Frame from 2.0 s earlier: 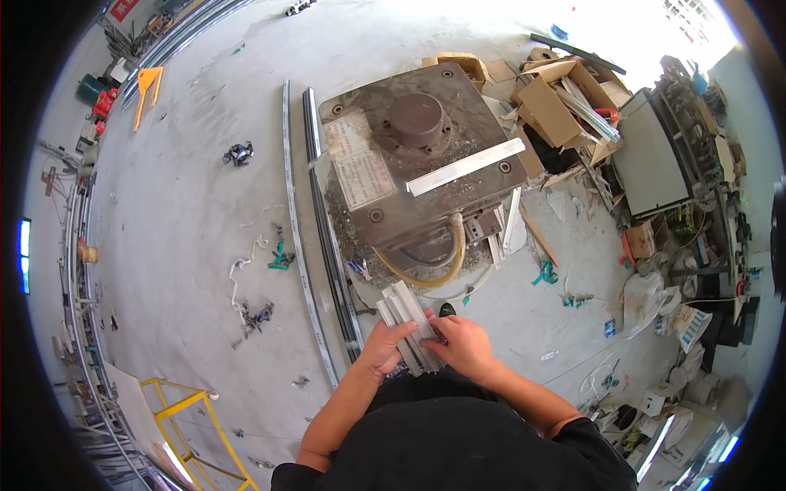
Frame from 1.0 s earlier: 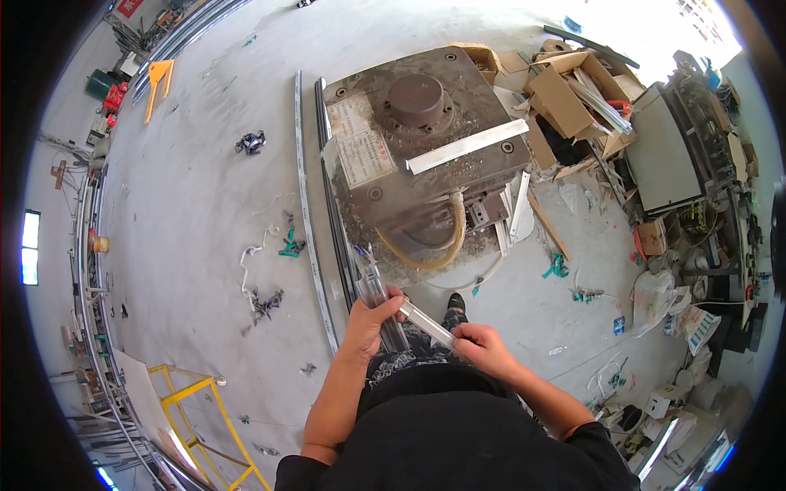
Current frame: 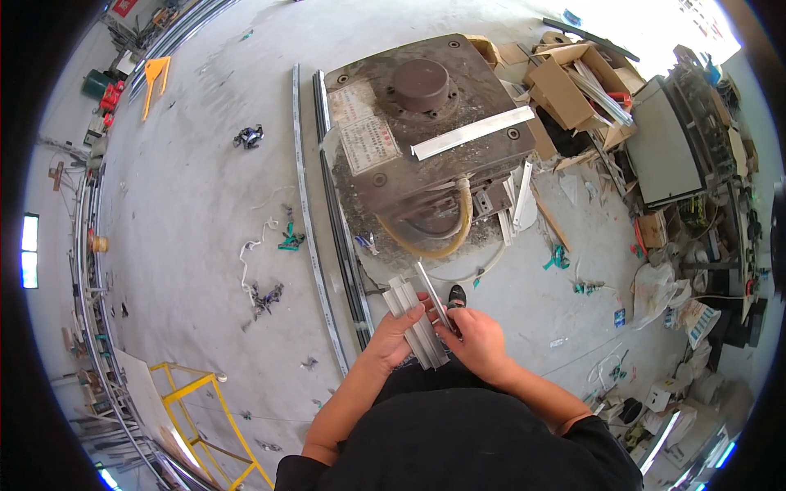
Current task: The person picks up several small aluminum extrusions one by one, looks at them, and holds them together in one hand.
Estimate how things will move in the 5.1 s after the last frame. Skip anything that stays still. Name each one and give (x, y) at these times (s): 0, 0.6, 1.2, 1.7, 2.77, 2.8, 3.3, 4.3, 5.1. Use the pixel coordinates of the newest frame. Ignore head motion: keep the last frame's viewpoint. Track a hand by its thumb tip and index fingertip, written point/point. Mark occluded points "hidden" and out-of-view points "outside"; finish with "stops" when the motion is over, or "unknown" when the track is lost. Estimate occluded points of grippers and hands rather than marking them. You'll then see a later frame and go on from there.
bundle of short aluminum extrusions: (414, 324) (401, 314) (353, 301) (377, 312) (375, 320) (370, 315) (364, 309) (385, 331) (367, 312)
short aluminum extrusion: (436, 300) (421, 300) (473, 243) (460, 244) (453, 235) (455, 235) (461, 243) (468, 301) (464, 244)
left hand: (421, 309)/(426, 297) (410, 299)/(410, 287) (343, 281)/(346, 276) (371, 292)/(372, 289) (368, 302)/(369, 300) (362, 298)/(363, 297) (356, 294)/(359, 290) (380, 314)/(382, 312) (361, 295)/(365, 293)
right hand: (443, 328)/(451, 318) (442, 327)/(448, 327) (485, 259)/(485, 257) (468, 270)/(467, 270) (461, 258)/(460, 261) (462, 258)/(461, 262) (471, 249)/(473, 245) (480, 292)/(472, 290) (474, 247)/(468, 251)

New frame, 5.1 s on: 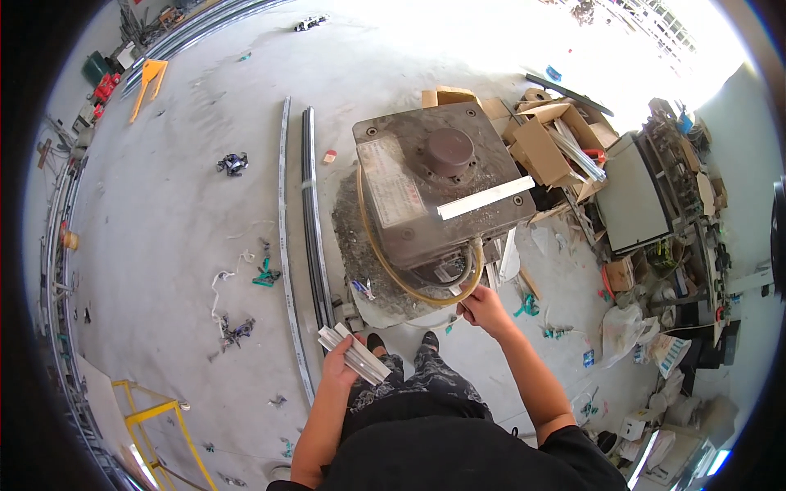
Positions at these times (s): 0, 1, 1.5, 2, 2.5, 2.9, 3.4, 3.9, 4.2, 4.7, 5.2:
bundle of short aluminum extrusions: (355, 354) (379, 377) (343, 333) (364, 348) (383, 380) (378, 375) (370, 373) (397, 361) (387, 359) (377, 365) (389, 366)
short aluminum extrusion: (457, 292) (452, 280) (446, 281) (445, 280) (447, 284) (480, 320) (495, 243) (500, 258) stops
short aluminum extrusion: hidden hidden hidden hidden hidden hidden hidden (412, 356) (448, 320) (446, 281) (433, 277)
left hand: (350, 337)/(354, 335) (372, 359)/(373, 357) (339, 315)/(344, 314) (362, 332)/(365, 330) (377, 364)/(375, 361) (375, 360)/(374, 357) (368, 358)/(369, 355) (404, 347)/(403, 341) (390, 342)/(389, 343) (376, 343)/(374, 346) (387, 346)/(387, 348)
right hand: (463, 294)/(457, 299) (441, 283)/(437, 288) (444, 285)/(439, 290) (444, 297)/(436, 299) (442, 297)/(444, 298) (473, 332)/(474, 331) (493, 259)/(498, 250) (427, 368)/(429, 358) (459, 338)/(460, 326) (455, 296)/(457, 298) (433, 288)/(434, 295)

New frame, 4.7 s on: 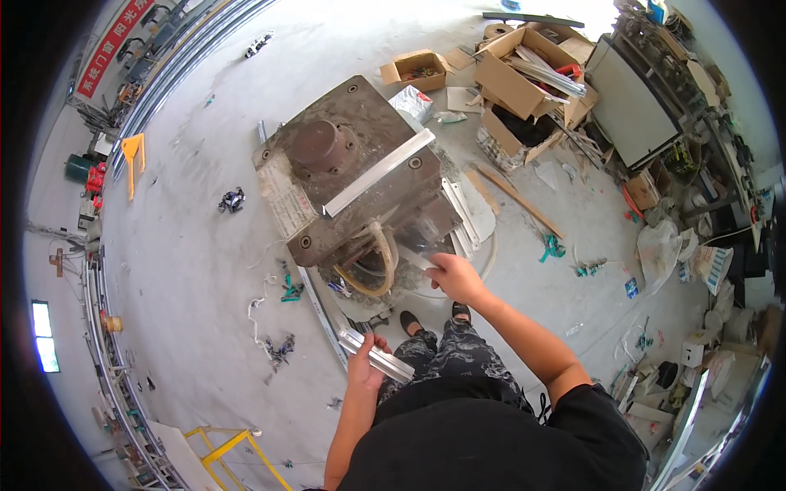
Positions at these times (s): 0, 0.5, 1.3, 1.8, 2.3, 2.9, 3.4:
bundle of short aluminum extrusions: (377, 356) (391, 354) (342, 335) (383, 345) (383, 368) (373, 357) (370, 355)
short aluminum extrusion: (416, 259) (404, 258) (421, 255) (429, 276) (427, 269) (463, 310) (419, 257)
left hand: (370, 336)/(371, 338) (383, 335)/(385, 337) (333, 318)/(338, 320) (371, 328)/(375, 329) (370, 353)/(372, 354) (363, 341)/(366, 343) (361, 337)/(365, 339)
right hand: (430, 272)/(434, 272) (407, 269)/(411, 276) (426, 265)/(425, 272) (417, 261)/(423, 265) (414, 261)/(420, 258) (457, 300)/(451, 299) (433, 272)/(431, 273)

